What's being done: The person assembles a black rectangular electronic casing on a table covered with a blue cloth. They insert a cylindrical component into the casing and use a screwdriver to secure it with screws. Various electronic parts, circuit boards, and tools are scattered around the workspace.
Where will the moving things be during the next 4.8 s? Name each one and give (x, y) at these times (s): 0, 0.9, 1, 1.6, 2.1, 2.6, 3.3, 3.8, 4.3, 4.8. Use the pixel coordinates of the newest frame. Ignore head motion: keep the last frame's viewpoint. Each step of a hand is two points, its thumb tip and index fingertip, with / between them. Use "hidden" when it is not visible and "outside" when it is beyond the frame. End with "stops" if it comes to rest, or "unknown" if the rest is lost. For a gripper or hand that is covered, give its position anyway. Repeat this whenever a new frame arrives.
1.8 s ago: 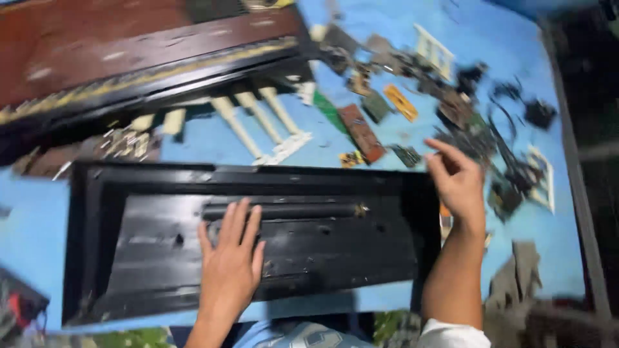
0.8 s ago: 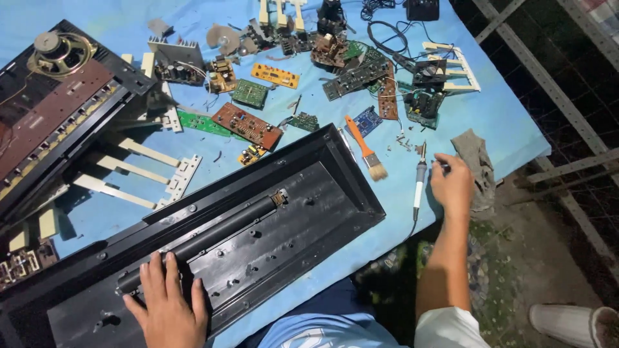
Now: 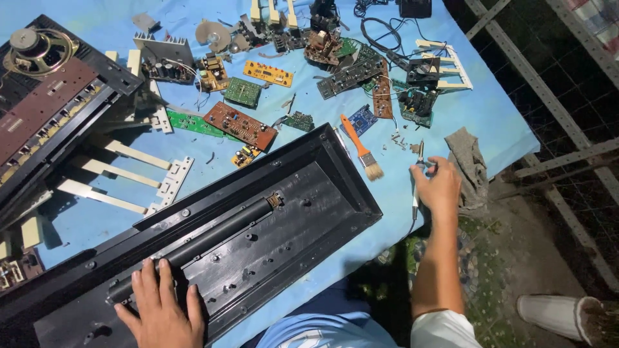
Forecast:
small screwdriver: (428, 169) (357, 117) (357, 106) (67, 272) (73, 280) (76, 286) (75, 289) (73, 291) (73, 293) (79, 291)
left hand: (193, 287)/(163, 262) (187, 294)/(156, 270) (184, 294)/(155, 270) (181, 298)/(164, 277) (178, 302)/(166, 285) (174, 305)/(164, 290) (178, 303)/(170, 289) stops
right hand: (413, 166)/(429, 160) (339, 125)/(350, 119) (346, 110)/(350, 104) (77, 282)/(42, 266) (79, 284)/(49, 269) (83, 287)/(51, 275) (80, 292)/(50, 282) (78, 297)/(49, 285) (77, 299)/(49, 287) (77, 301)/(58, 288)

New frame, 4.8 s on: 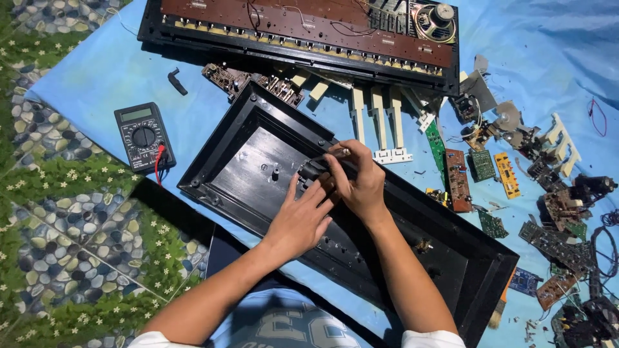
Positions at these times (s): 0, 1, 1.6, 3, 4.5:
small screwdriver: (338, 154) (330, 148) (325, 149) stops
right hand: (326, 154)/(340, 141) (322, 150)/(330, 131) (320, 151)/(320, 128) (318, 150)/(319, 126) (317, 148)/(314, 122)

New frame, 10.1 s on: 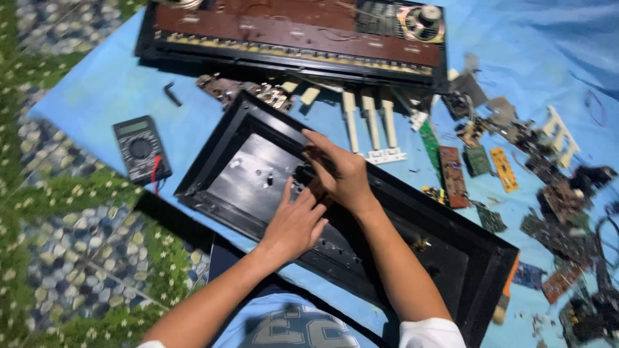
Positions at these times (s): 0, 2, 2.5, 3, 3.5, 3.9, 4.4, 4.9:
black rectangular plastic casing: (342, 224) (332, 214) (343, 228) (335, 221) (330, 219) (331, 220) (343, 217) (340, 220)
small screwdriver: (311, 154) (533, 334) (419, 230) (341, 182) (339, 170) (332, 169) stops
left hand: (330, 221)/(322, 214) (211, 172)/(200, 150) (210, 172)/(196, 150) (205, 170)/(192, 147) stops
right hand: (308, 153)/(304, 132) (525, 320)/(526, 321) (405, 226)/(404, 221) (300, 179)/(296, 175) (292, 184)/(296, 182) stops

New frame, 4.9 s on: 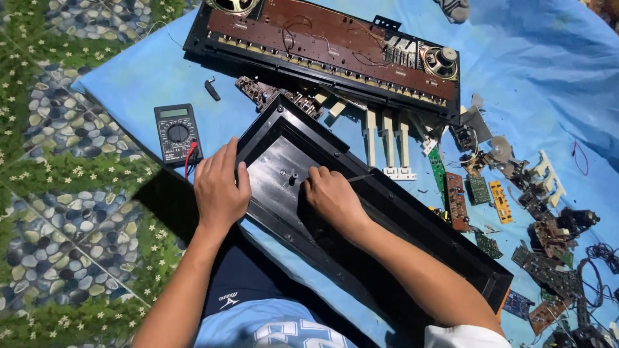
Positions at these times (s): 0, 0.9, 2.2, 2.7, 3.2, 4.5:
small screwdriver: (354, 179) (350, 181) (345, 181) (356, 180) (359, 179) (366, 195)

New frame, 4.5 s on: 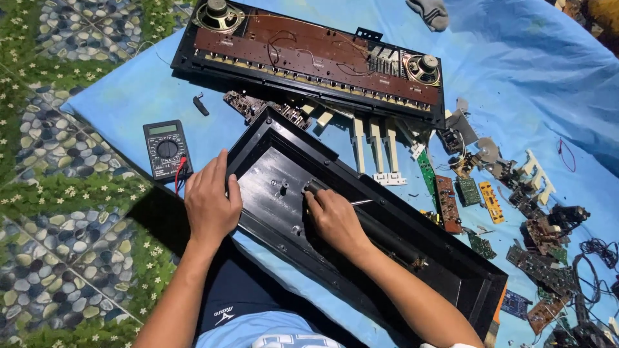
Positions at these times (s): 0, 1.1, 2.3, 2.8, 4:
small screwdriver: (355, 203) (359, 208) (334, 189) (332, 191) (322, 181)
right hand: (310, 205)/(307, 195) (316, 211)/(311, 196) (326, 187)/(326, 183) (322, 190)/(323, 185) (314, 184)/(313, 162)

